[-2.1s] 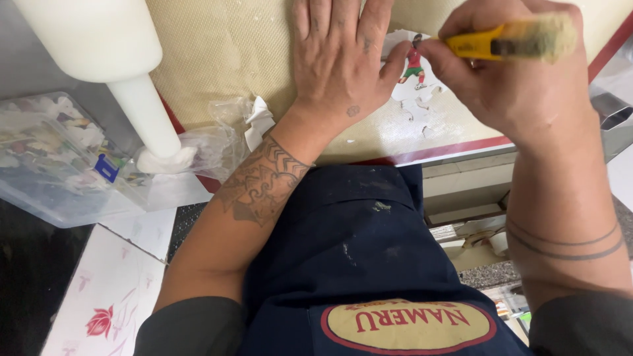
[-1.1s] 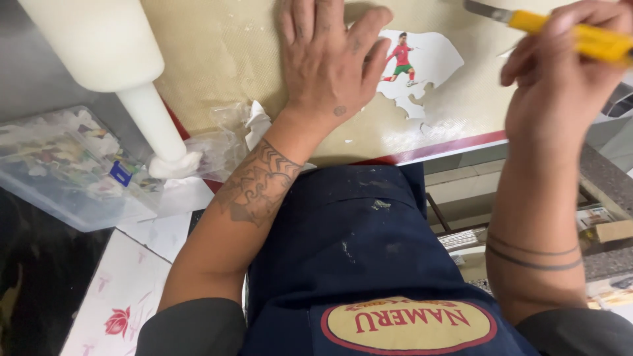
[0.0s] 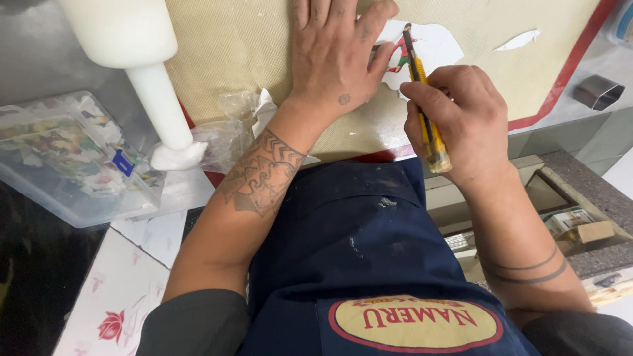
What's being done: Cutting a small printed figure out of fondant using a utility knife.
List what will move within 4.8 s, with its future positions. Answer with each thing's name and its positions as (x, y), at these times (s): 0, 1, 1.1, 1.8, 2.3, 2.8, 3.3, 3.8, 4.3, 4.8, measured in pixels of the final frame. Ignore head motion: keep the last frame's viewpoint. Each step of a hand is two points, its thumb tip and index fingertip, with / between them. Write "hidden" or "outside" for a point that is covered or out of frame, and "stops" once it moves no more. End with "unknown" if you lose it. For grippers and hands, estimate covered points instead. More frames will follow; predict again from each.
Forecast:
yellow utility knife: (423, 99) (396, 119) (398, 121) (395, 131) (395, 163) (438, 176) (466, 188) (469, 191) (477, 199) (455, 147)
jagged white fondant scrap: hidden hidden hidden (381, 50) (381, 50) (385, 48) (394, 36) (383, 39) (278, 90) (242, 89)
left hand: (390, 42)/(389, 4) (377, 58)/(388, 14) (378, 62)/(389, 15) (376, 67)/(392, 15) (373, 68)/(373, 44) (377, 72)/(372, 60) (378, 24)/(380, 1) (383, 56)/(382, 35) (285, 100)/(301, 88) (367, 71)/(370, 31)
right hand: (413, 101)/(408, 91) (388, 125)/(383, 105) (393, 127)/(383, 107) (387, 136)/(381, 119) (386, 163)/(382, 151) (423, 173)/(428, 159) (449, 183)/(457, 171) (454, 186)/(463, 174) (462, 201)/(469, 182) (442, 141)/(458, 130)

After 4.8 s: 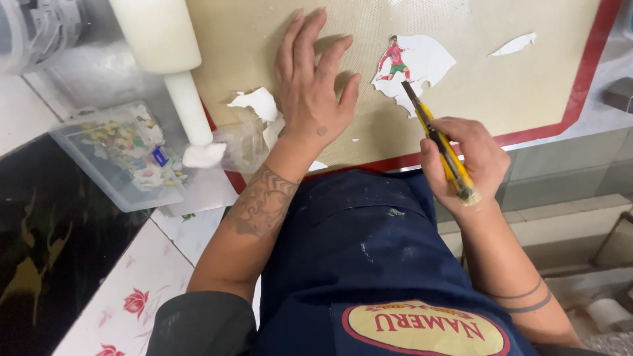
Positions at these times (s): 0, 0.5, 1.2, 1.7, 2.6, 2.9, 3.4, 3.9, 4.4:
yellow utility knife: (439, 141) (429, 120) (425, 102) (416, 99) (405, 115) (398, 118) (403, 108) (380, 113) (357, 119)
left hand: (356, 79)/(350, 42) (368, 62)/(348, 11) (383, 48)/outside (384, 48)/outside (377, 78)/(350, 12) (376, 76)/(353, 11) (372, 76)/(353, 10) (370, 76)/(352, 7) (365, 77)/(352, 9)
right hand: (426, 137)/(439, 124) (418, 118)/(420, 102) (411, 103)/(413, 87) (406, 101)/(405, 80) (395, 113)/(403, 99) (388, 111)/(398, 103) (389, 92)/(404, 102) (369, 99)/(387, 102) (351, 112)/(360, 102)

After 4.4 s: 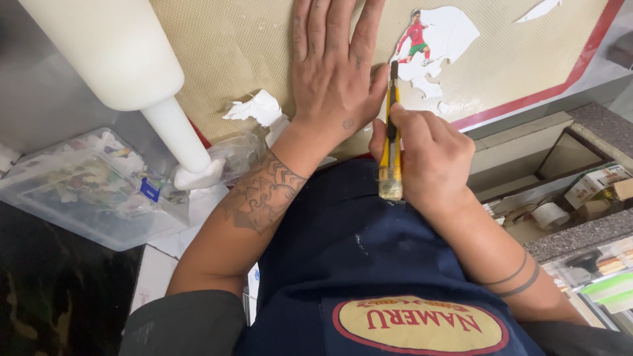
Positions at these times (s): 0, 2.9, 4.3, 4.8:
yellow utility knife: (393, 129) (404, 148) (449, 117) (482, 123)
left hand: (385, 67)/outside (394, 50)/outside (400, 74)/(420, 43) (425, 68)/(421, 59)
right hand: (383, 119)/(396, 110) (392, 137)/(407, 131) (437, 116)/(446, 104) (475, 120)/(480, 112)

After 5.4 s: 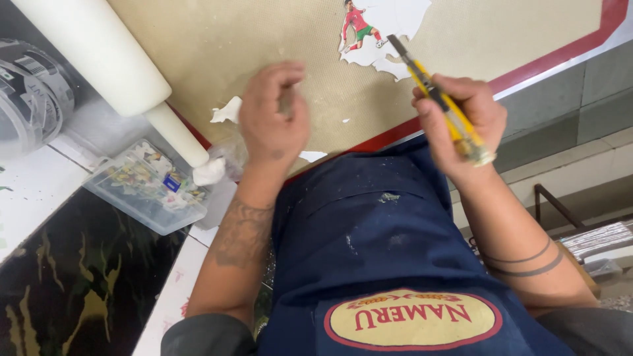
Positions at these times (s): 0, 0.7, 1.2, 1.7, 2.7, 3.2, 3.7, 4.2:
yellow utility knife: (439, 99) (377, 102) (375, 105) (358, 127) (380, 112) (371, 113) (398, 132) (404, 117)
small white fondant scrap: (327, 68) (249, 92) stops
tiny white fondant sliver: hidden hidden hidden hidden (339, 59) (339, 60) (294, 51) (294, 51)
left hand: (295, 90)/(296, 77) (335, 48)/(316, 33) (336, 47)/(318, 32) (305, 51)/(307, 37) (337, 67)/(323, 65) (339, 63)/(324, 61) (317, 81)/(324, 83) (328, 79)/(320, 78)
right hand: (423, 100)/(437, 83) (369, 107)/(366, 90) (368, 110)/(362, 97) (348, 135)/(346, 113) (371, 117)/(369, 102) (362, 118)/(361, 101) (386, 136)/(390, 119) (392, 121)/(399, 102)

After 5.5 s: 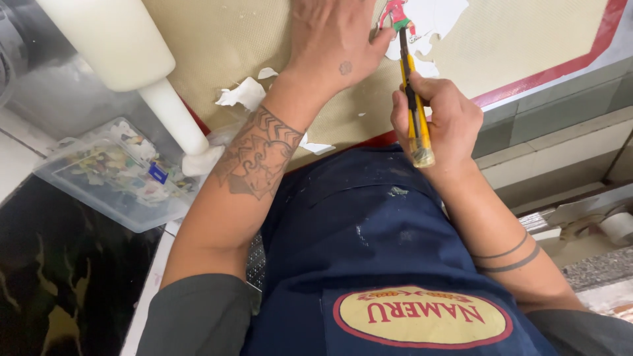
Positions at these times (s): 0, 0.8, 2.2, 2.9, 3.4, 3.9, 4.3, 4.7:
yellow utility knife: (412, 97) (406, 103) (416, 122) (479, 117) (473, 95) (470, 114) (496, 120) (484, 104)
branched white fondant scrap: (420, 57) (420, 57) (420, 57) (420, 57) (419, 60) (422, 70) (352, 135) (331, 159)
left hand: (390, 30)/(373, 0) (379, 47)/outside (364, 63)/(335, 18) (403, 92)/(406, 60) (424, 84)/(441, 48) (420, 103)/(430, 85) (366, 144)/(364, 132) (398, 30)/(392, 16)
right hand: (398, 92)/(416, 81) (387, 94)/(411, 90) (393, 105)/(415, 101) (472, 118)/(480, 105) (469, 96)/(473, 83) (467, 120)/(469, 107) (495, 120)/(496, 109) (482, 102)/(484, 88)

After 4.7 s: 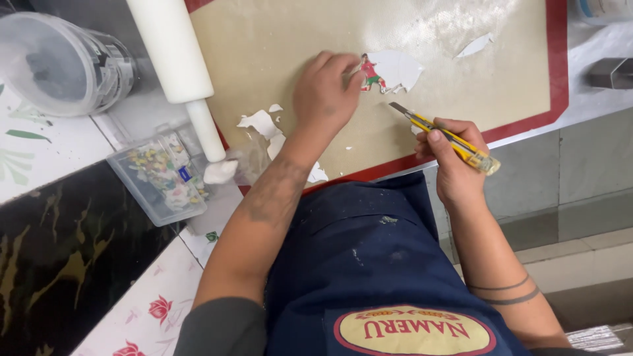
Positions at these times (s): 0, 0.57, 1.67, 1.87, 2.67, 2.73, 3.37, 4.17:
yellow utility knife: (444, 137) (474, 102) (413, 113) stops
printed footballer fondant figure: (370, 72) (371, 79) (569, 266) (609, 316) outside outside outside outside
left hand: (358, 74)/(353, 64) (378, 84)/(370, 77) (565, 300)/(565, 284) outside/(631, 343) outside outside outside outside
right hand: (435, 132)/(439, 123) (460, 105)/(475, 87) (573, 277)/(561, 265) (604, 323)/(595, 306) outside outside outside outside

